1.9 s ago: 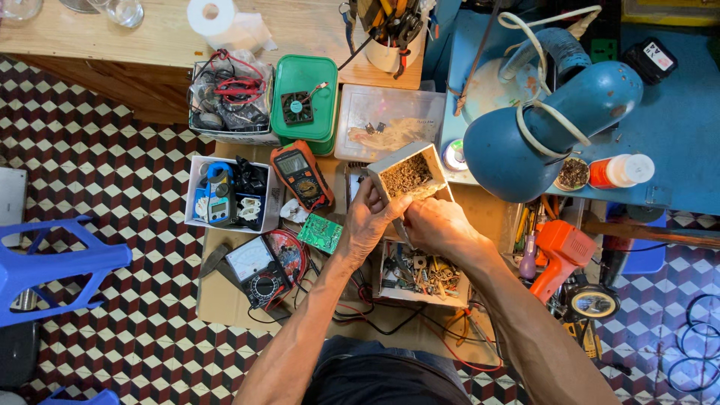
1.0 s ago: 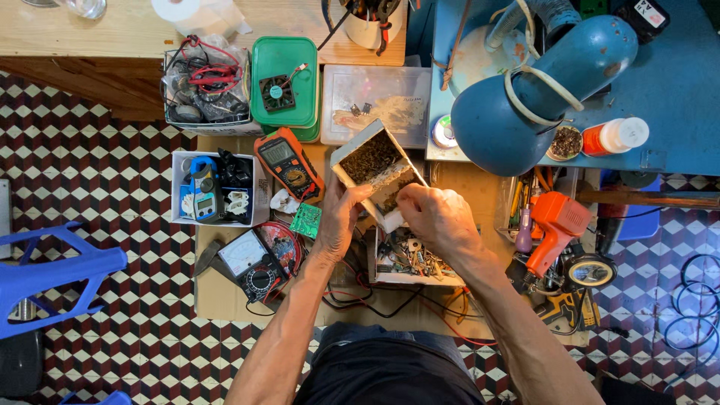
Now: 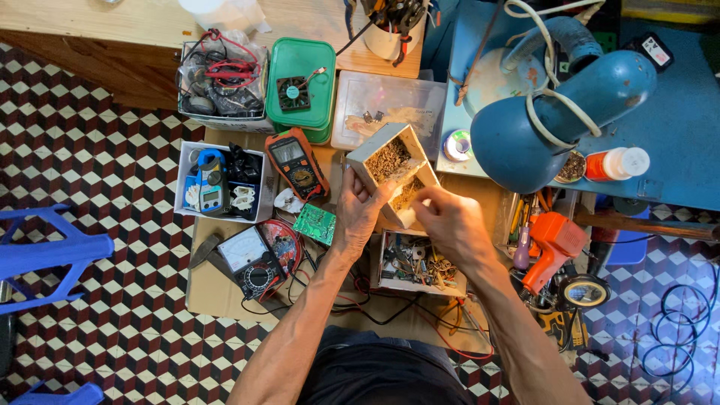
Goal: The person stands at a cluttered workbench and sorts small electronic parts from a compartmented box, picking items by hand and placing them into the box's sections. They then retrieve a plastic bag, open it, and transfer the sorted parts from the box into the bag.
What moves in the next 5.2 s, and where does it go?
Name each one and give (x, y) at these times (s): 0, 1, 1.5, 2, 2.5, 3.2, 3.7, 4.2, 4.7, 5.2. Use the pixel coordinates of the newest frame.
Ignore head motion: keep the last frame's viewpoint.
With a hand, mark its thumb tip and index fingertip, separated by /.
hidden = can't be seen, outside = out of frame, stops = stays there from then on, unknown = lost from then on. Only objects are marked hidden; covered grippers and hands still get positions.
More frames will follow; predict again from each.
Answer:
white two-compartment parts box: (395, 175) (405, 177) (399, 179) (395, 176) (451, 223) (444, 231) (439, 222) (402, 203) (371, 219) (363, 228)
left hand: (390, 184)/(373, 160) (406, 191)/(387, 163) (388, 184)/(373, 158) (373, 183)/(357, 162) (395, 251)/(372, 230) (423, 223)/(420, 220) (422, 208)/(413, 216) (373, 213)/(385, 221) (334, 225)/(364, 215) (318, 221)/(366, 204)
right hand: (416, 208)/(419, 206) (423, 204)/(425, 204) (426, 194)/(427, 189) (442, 257)/(466, 225) (472, 258)/(512, 223) (443, 265)/(494, 226) (440, 256)/(487, 213) (429, 204)/(450, 165) (409, 181)/(395, 154) (386, 193)/(384, 162)

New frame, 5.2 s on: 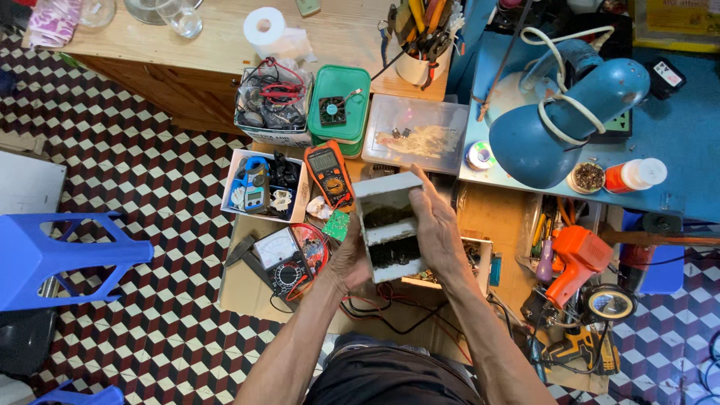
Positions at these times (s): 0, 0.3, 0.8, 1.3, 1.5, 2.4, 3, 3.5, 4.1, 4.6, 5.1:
white two-compartment parts box: (393, 226) (392, 227) (385, 226) (376, 234) (372, 231) (387, 226) (390, 232) (390, 236) (399, 239) (429, 222) (425, 213)
left hand: (352, 218)/(395, 209) (375, 256)/(390, 222) (387, 279)/(384, 215) (372, 289)/(368, 227) (343, 239)/(360, 209) (365, 233)/(379, 218) (390, 249)/(372, 211) (382, 251)/(375, 225) (352, 237)/(395, 216) (368, 212)/(432, 201) (391, 206)/(427, 194)
right hand: (416, 190)/(414, 165) (434, 191)/(420, 167) (472, 213)/(434, 188) (460, 211)/(425, 189) (462, 210)/(424, 188) (443, 210)/(406, 194) (444, 210)/(403, 192) (448, 217)/(408, 199) (448, 219)/(449, 198) (511, 230)/(499, 203) (430, 229)/(427, 209)

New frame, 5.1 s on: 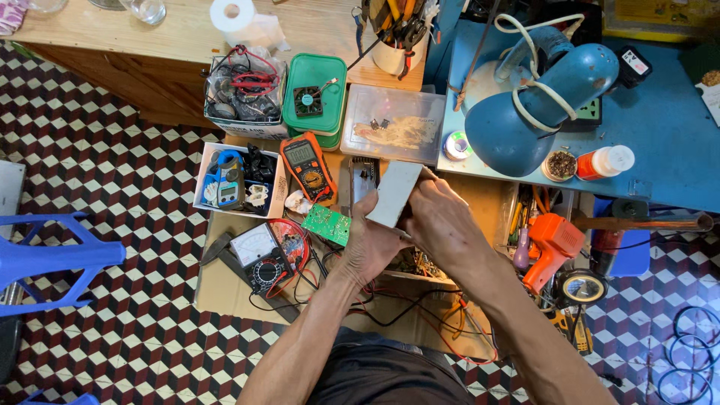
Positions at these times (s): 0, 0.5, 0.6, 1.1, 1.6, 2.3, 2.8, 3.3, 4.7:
white two-compartment parts box: (403, 202) (386, 194) (385, 194) (387, 172) (379, 161) (377, 161) (380, 161) (378, 161) (370, 153)
left hand: (369, 196)/(405, 184) (355, 187)/(386, 180) (354, 186)/(385, 180) (352, 152)/(395, 150) (345, 139)/(381, 140) (340, 145)/(383, 143) (351, 145)/(385, 145) (351, 146)/(382, 153) (333, 136)/(368, 135)
right hand: (408, 218)/(405, 198) (397, 215)/(379, 199) (387, 216)/(370, 203) (385, 203)/(375, 187) (376, 167)/(368, 162) (406, 166)/(402, 165) (386, 160)/(382, 147) (371, 179)/(374, 171) (386, 176)/(385, 169)

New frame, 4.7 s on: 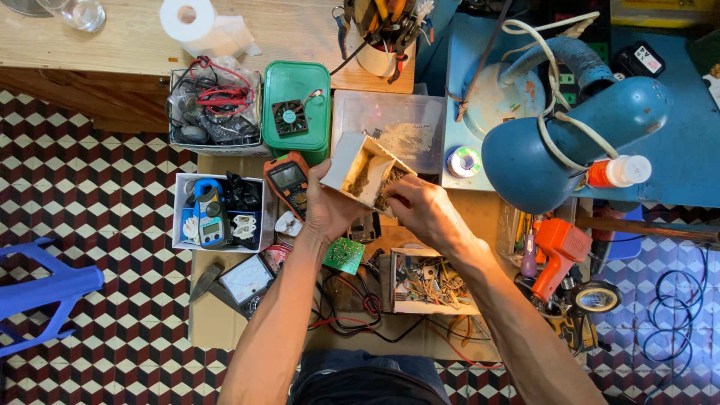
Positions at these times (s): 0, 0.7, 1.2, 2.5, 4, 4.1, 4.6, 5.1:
white two-compartment parts box: (368, 174) (378, 181) (357, 193) (345, 237) (368, 239) (368, 238) (438, 267) (478, 295)
left hand: (326, 161)/(363, 153) (335, 169)/(369, 161) (308, 187)/(348, 167) (305, 239)/(351, 220) (341, 260)/(356, 257) (341, 257)/(356, 255) (368, 257)/(364, 220) (454, 249)/(458, 260)
right hand: (390, 202)/(387, 193) (401, 197)/(396, 187) (390, 211)/(402, 193) (384, 268)/(395, 260) (409, 250)/(415, 242) (413, 247)/(430, 240) (473, 293)/(505, 260) (503, 312)/(541, 281)

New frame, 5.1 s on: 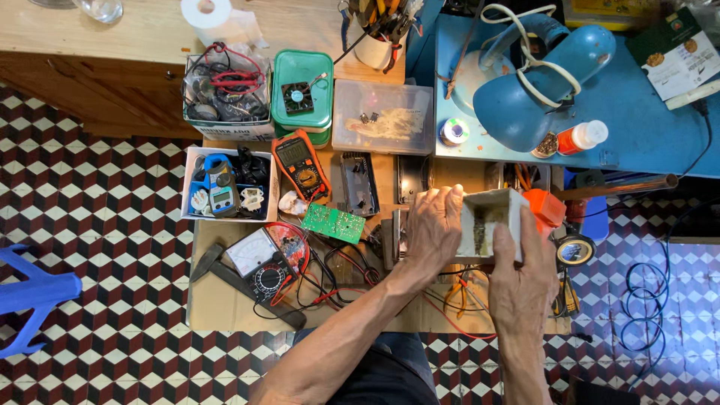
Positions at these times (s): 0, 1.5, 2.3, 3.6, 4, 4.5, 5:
white two-compartment parts box: (478, 224) (487, 243) (473, 237) (451, 228) (449, 229) (452, 238) (451, 236)
left hand: (456, 186)/(458, 204) (507, 239)/(488, 179) (415, 214)/(432, 205) (417, 223)/(398, 197) (415, 222)/(400, 199) stops
right hand: (501, 227)/(529, 206) (530, 258)/(532, 234) (529, 254)/(516, 225) (436, 248)/(432, 242) (431, 242)/(419, 235) (432, 254)/(425, 243) (434, 241)/(431, 236)

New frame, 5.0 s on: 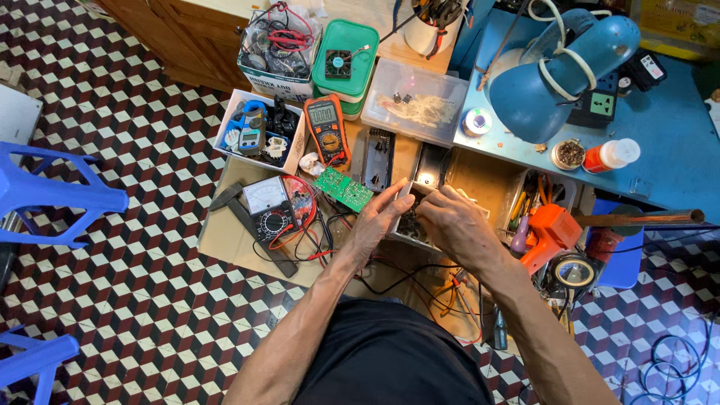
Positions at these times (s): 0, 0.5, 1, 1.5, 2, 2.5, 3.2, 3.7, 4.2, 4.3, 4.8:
tiny dark electronic component: hidden hidden (452, 197) (464, 195) (441, 196) (438, 198) (437, 200) (428, 199) (421, 192) stops
left hand: (408, 198)/(405, 182) (408, 195)/(406, 180) (408, 192)/(402, 178) (409, 188)/(396, 173) (434, 196)/(441, 185) (427, 196)/(430, 195) (430, 200)/(433, 204) (422, 195)/(426, 203) (412, 186)/(418, 201) stops
right hand: (422, 221)/(420, 216) (428, 216)/(425, 206) (456, 204)/(441, 198) (471, 201)/(458, 202) (447, 209)/(437, 205) (446, 206)/(437, 209) (443, 210)/(435, 209) (448, 208)/(438, 213) stops

